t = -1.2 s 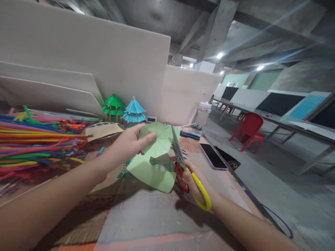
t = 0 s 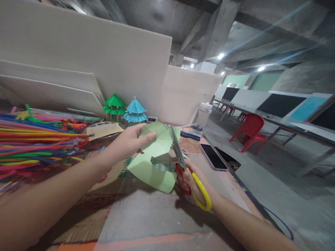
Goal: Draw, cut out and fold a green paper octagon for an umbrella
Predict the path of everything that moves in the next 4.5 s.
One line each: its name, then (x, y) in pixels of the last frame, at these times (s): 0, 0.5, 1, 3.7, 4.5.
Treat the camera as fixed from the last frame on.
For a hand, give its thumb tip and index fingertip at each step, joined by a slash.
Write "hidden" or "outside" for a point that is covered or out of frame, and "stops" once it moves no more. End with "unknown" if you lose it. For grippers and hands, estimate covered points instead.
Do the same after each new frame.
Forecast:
light green paper octagon: (157, 139) (157, 140) (157, 139) (155, 140) (163, 163)
light green paper sheet: (152, 174) (152, 175) (152, 175) (154, 182) (156, 182)
left hand: (159, 135)/(154, 138) (158, 135)/(154, 137) (158, 134)/(153, 138) (157, 137)/(153, 139) (168, 159)/(165, 156)
right hand: (183, 171)/(173, 168) (183, 171)/(171, 166) (183, 171)/(172, 168) (180, 171)/(171, 168) (175, 168)/(177, 157)

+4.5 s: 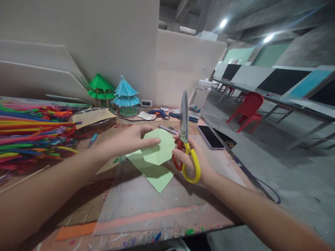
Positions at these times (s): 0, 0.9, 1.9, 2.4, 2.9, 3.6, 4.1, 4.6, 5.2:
scissors with yellow and red handles: (185, 144) (180, 149) (180, 150) (180, 150) (180, 150) (181, 150) (181, 150) (196, 131) (190, 136)
light green paper octagon: (159, 146) (147, 119) (149, 121) (149, 121) (149, 121) (151, 122) (151, 122) (140, 126) (140, 129)
left hand: (163, 141)/(161, 139) (142, 108)/(131, 120) (145, 111)/(134, 122) (144, 111)/(135, 122) (143, 112)/(135, 123) (146, 112)/(136, 123) (147, 113)/(136, 123) (139, 120)/(136, 123) unknown
right hand: (170, 151)/(173, 139) (177, 155)/(169, 150) (177, 156)/(169, 151) (177, 155)/(170, 151) (177, 156)/(169, 151) (177, 154)/(169, 150) (177, 154)/(169, 150) (186, 134)/(186, 128) (181, 139)/(180, 129)

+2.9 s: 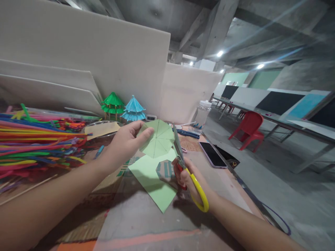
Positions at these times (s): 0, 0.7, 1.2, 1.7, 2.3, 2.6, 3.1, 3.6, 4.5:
scissors with yellow and red handles: (184, 167) (184, 166) (184, 167) (198, 148) (192, 153) stops
light green paper octagon: (157, 138) (157, 138) (158, 138) (145, 140) (144, 143) stops
light green paper sheet: (155, 180) (155, 180) (155, 180) (155, 180) (155, 180) (156, 173) (142, 182) (142, 187) (173, 158)
left hand: (152, 130)/(144, 138) (154, 129)/(145, 138) (155, 130)/(144, 139) (145, 134)/(141, 137) unknown
right hand: (181, 173)/(172, 167) (181, 170)/(173, 166) (180, 171)/(172, 166) (188, 150)/(188, 145) (184, 155)/(182, 145) (157, 173)/(162, 147) (140, 179)/(147, 159) (139, 172)/(142, 162) (175, 162)/(167, 160)

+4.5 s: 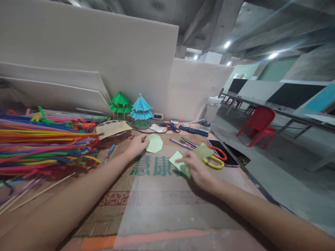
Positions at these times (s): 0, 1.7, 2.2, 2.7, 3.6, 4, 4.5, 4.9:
left hand: (153, 140)/(151, 137) (162, 141)/(166, 131) (127, 119)/(130, 120) (118, 126)/(117, 122) (104, 153)/(103, 148) (90, 167)/(90, 161) (103, 156)/(97, 158) (142, 150)/(140, 152)

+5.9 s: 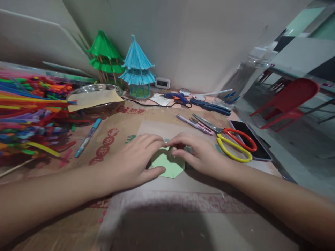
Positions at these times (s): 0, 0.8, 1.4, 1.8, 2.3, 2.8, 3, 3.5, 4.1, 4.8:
left hand: (164, 167)/(167, 151) (164, 174)/(169, 151) (163, 174)/(168, 149) (163, 174)/(168, 149) (164, 173)/(167, 148) (163, 172)/(168, 149) (163, 171)/(167, 149) (164, 182)/(170, 169) (161, 181)/(167, 170) (161, 180)/(169, 172)
right hand: (172, 152)/(166, 151) (169, 159)/(164, 161) (170, 156)/(171, 162) (169, 158)/(170, 163) (171, 152)/(164, 152) (171, 156)/(164, 157) (173, 155)/(167, 157) (176, 145)/(174, 141) (171, 151)/(168, 154) (171, 148)/(167, 151)

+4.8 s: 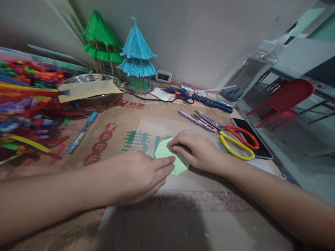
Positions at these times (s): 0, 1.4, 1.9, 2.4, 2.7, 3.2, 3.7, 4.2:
right hand: (172, 145)/(168, 149) (171, 143)/(170, 145) (172, 140)/(172, 142) (175, 144)/(175, 147) (176, 146)/(176, 149) (175, 147)/(176, 150) (176, 146)/(177, 150) (178, 144)/(179, 150)

